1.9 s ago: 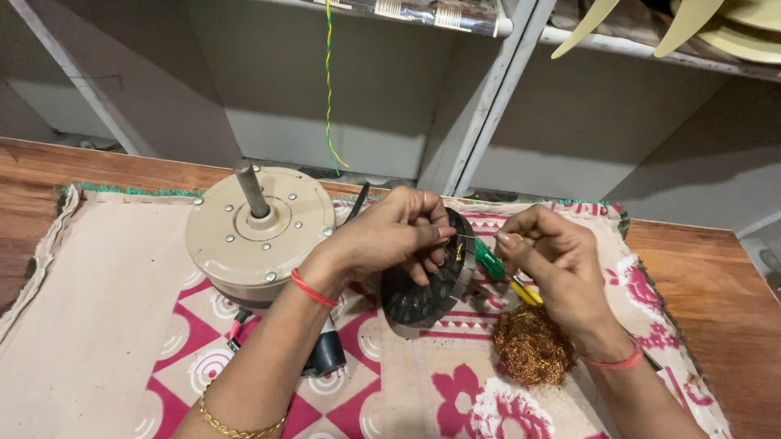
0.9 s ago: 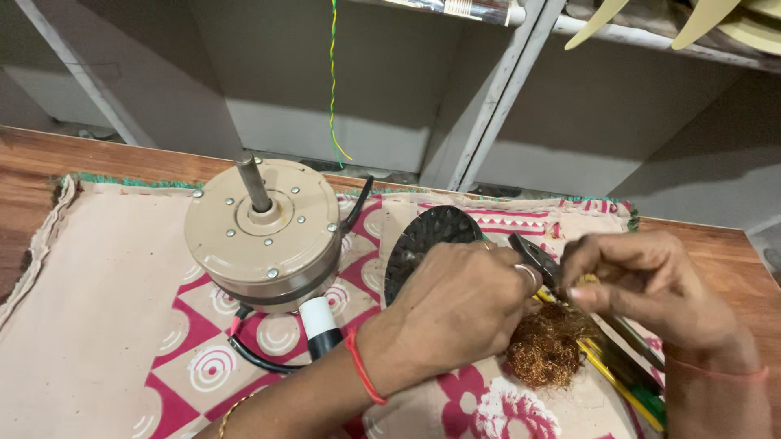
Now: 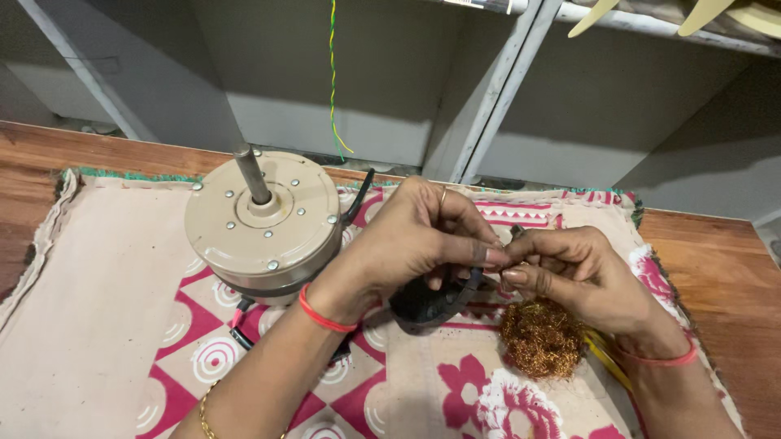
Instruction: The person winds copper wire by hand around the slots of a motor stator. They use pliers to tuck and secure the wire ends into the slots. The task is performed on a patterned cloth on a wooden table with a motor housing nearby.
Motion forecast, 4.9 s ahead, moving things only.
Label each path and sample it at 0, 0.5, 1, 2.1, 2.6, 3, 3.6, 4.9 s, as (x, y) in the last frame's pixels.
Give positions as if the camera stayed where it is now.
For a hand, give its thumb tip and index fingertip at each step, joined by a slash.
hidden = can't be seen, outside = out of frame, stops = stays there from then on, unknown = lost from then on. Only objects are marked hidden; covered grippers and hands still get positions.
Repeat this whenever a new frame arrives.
black slotted motor stator: (432, 294) (433, 296) (434, 281) (436, 263) (431, 236) (431, 236) (431, 236) (434, 288)
small coil of thin copper wire: (508, 271) (504, 290) (486, 280) (503, 293) (569, 297) (541, 258) (515, 271) (524, 277)
left hand: (495, 258)/(488, 253) (488, 285)/(488, 275) (468, 273)/(463, 267) (462, 228)/(452, 226) (518, 322)/(517, 291) (517, 307)/(508, 298) (499, 267)/(518, 255) (482, 256)/(468, 258)
right hand: (521, 277)/(498, 263) (507, 300)/(495, 299) (492, 295)/(484, 289) (505, 300)/(494, 300) (565, 321)/(557, 306) (540, 271)/(533, 247) (507, 290)/(490, 262) (499, 292)/(483, 283)

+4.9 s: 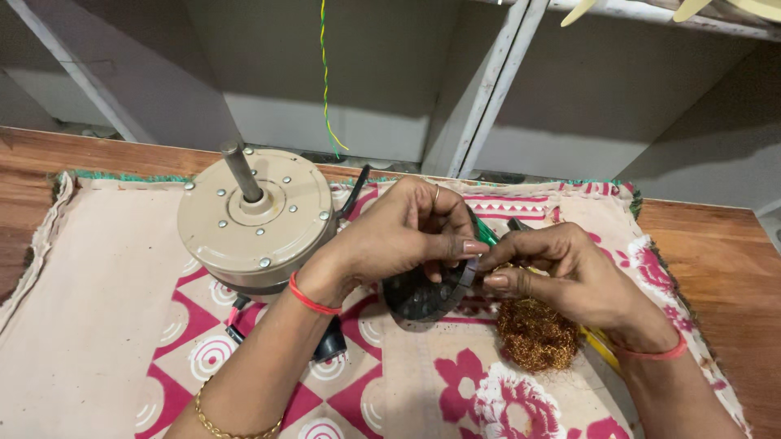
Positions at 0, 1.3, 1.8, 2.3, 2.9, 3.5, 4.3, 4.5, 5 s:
black slotted motor stator: (428, 280) (432, 263) (432, 263) (432, 263) (426, 284) (431, 265) (430, 262) (429, 261) (428, 254)
small coil of thin copper wire: (519, 268) (518, 305) (572, 230) (523, 253) (501, 272) (507, 258) (501, 271) (536, 264) (554, 258)
left hand: (476, 248)/(463, 250) (465, 203)/(455, 193) (523, 316)/(509, 298) (480, 239)/(472, 251) (469, 254)/(470, 255) (459, 224)/(447, 232) (450, 226)/(440, 229) (447, 230)/(442, 229) (443, 195)/(441, 188)
right hand: (495, 284)/(479, 275) (518, 311)/(500, 315) (570, 249)/(561, 228) (518, 267)/(497, 240) (497, 285)/(481, 283) (501, 270)/(480, 257) (494, 279)/(489, 281) (532, 244)/(521, 254) (551, 268)/(557, 269)

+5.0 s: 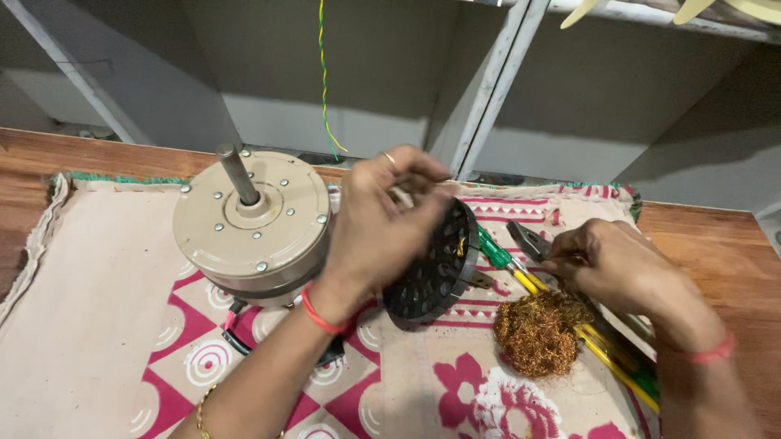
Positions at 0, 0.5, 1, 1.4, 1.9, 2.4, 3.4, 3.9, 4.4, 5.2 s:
small coil of thin copper wire: (555, 260) (571, 305) (548, 256) (537, 268) (523, 277) (497, 261) (520, 276) (566, 277) (516, 282) (492, 275)
left hand: (444, 196)/(441, 189) (523, 333)/(515, 308) (521, 339)/(516, 317) (537, 319)/(551, 299) (509, 295)/(505, 291) (482, 245)/(475, 260) (527, 291)/(510, 272) (521, 334)/(503, 320) (510, 303)/(522, 307) (470, 235)/(479, 226)
right hand: (553, 270)/(558, 271) (589, 316)/(578, 319) (543, 276)/(527, 273) (536, 286)/(507, 269) (517, 284)/(494, 286) (499, 270)/(478, 274) (510, 283)/(493, 284) (603, 265)/(587, 291) (521, 286)/(492, 277) (501, 284)/(485, 291)

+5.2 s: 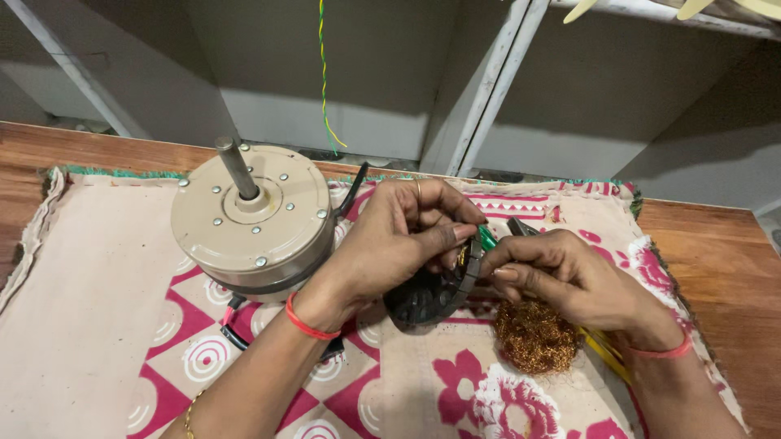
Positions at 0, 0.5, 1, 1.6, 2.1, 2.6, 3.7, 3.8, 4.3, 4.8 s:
black slotted motor stator: (433, 273) (434, 264) (433, 263) (430, 262) (431, 217) (431, 217) (434, 273) (434, 272) (432, 267) (431, 267)
small coil of thin copper wire: (493, 271) (496, 258) (503, 252) (506, 271) (542, 304) (577, 255) (490, 274) (489, 273) (502, 264) (502, 269)
left hand: (472, 230)/(481, 221) (472, 224)/(490, 199) (455, 216)/(469, 189) (456, 236)/(457, 202) (514, 291)/(516, 274) (511, 348)/(509, 319) (458, 240)/(464, 226) (461, 237)/(462, 227) (453, 224)/(451, 213) (457, 231)/(455, 213)
right hand: (502, 279)/(485, 286) (506, 267)/(479, 259) (510, 259)/(499, 265) (535, 287)/(496, 282) (554, 317)/(538, 320) (560, 273)/(536, 261) (510, 285)/(477, 274) (512, 284)/(479, 274) (510, 267)/(489, 274) (543, 284)/(491, 271)

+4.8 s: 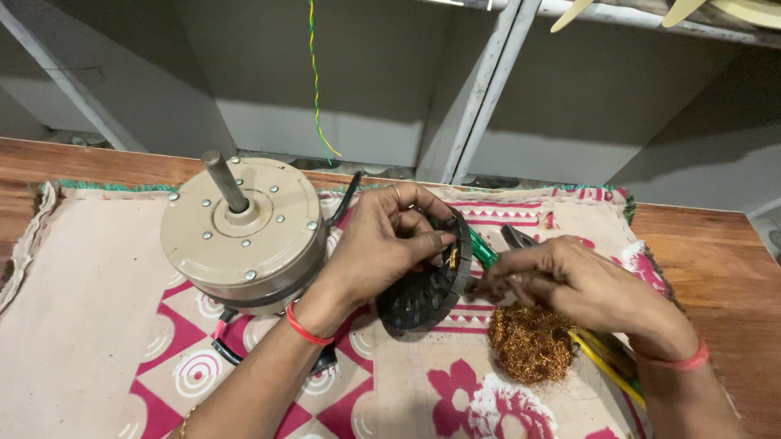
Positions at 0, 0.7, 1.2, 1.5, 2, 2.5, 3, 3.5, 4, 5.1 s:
black slotted motor stator: (425, 276) (419, 309) (419, 309) (419, 309) (419, 309) (422, 306) (423, 270) (424, 272) (425, 271) (446, 255)
small coil of thin copper wire: (498, 277) (520, 269) (537, 263) (501, 278) (487, 287) (484, 302) (484, 256) (495, 243) (523, 238) hidden
left hand: (451, 239)/(449, 221) (505, 348)/(519, 303) (497, 310)/(505, 283) (477, 284)/(488, 256) (457, 280)/(466, 248) (453, 294)/(469, 267) (442, 238)/(450, 221) (441, 231)/(455, 218) (442, 230)/(452, 217) (484, 320)/(476, 190)
right hand: (540, 291)/(487, 278) (560, 334)/(528, 337) (535, 275)/(509, 256) (505, 288)/(480, 280) (510, 292)/(484, 289) (511, 308)/(472, 298) (492, 257)/(472, 253) (501, 246)/(502, 241) (513, 241)/(500, 229) (514, 311)/(497, 304)

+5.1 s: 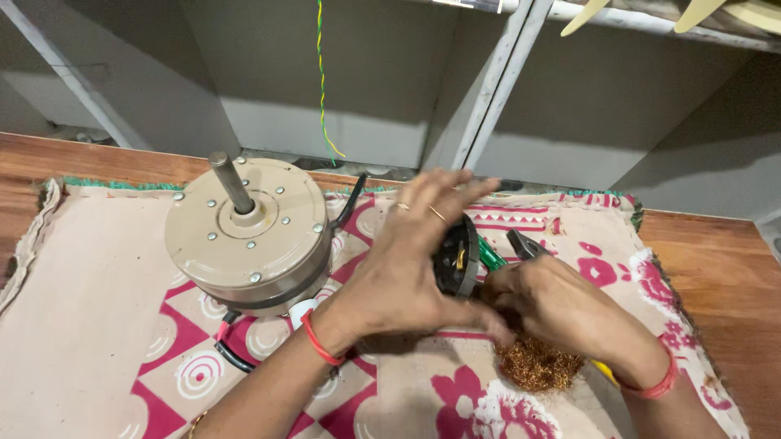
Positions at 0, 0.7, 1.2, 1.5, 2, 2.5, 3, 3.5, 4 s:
black slotted motor stator: (453, 259) (449, 259) (425, 226) (436, 272) (434, 280) (436, 269) (430, 271) (446, 278) (446, 278)
small coil of thin copper wire: hidden (502, 305) (540, 295) (551, 244) (529, 258) (523, 254) (514, 254) (532, 269) (552, 286)
left hand: (491, 325)/(485, 193) (472, 307)/(482, 201) (490, 305)/(487, 293) (487, 297)/(469, 281) (454, 262)/(436, 260) (440, 247)/(429, 249) (439, 245)/(433, 243) (472, 281)/(473, 241) (495, 319)/(499, 294)
right hand: (520, 316)/(502, 308) (545, 331)/(524, 337) (552, 291)/(521, 288) (526, 249)/(509, 241) (501, 257)/(483, 255) (491, 248)/(485, 249) (496, 254)/(492, 265) (505, 307)/(483, 298) (543, 299)/(516, 292)

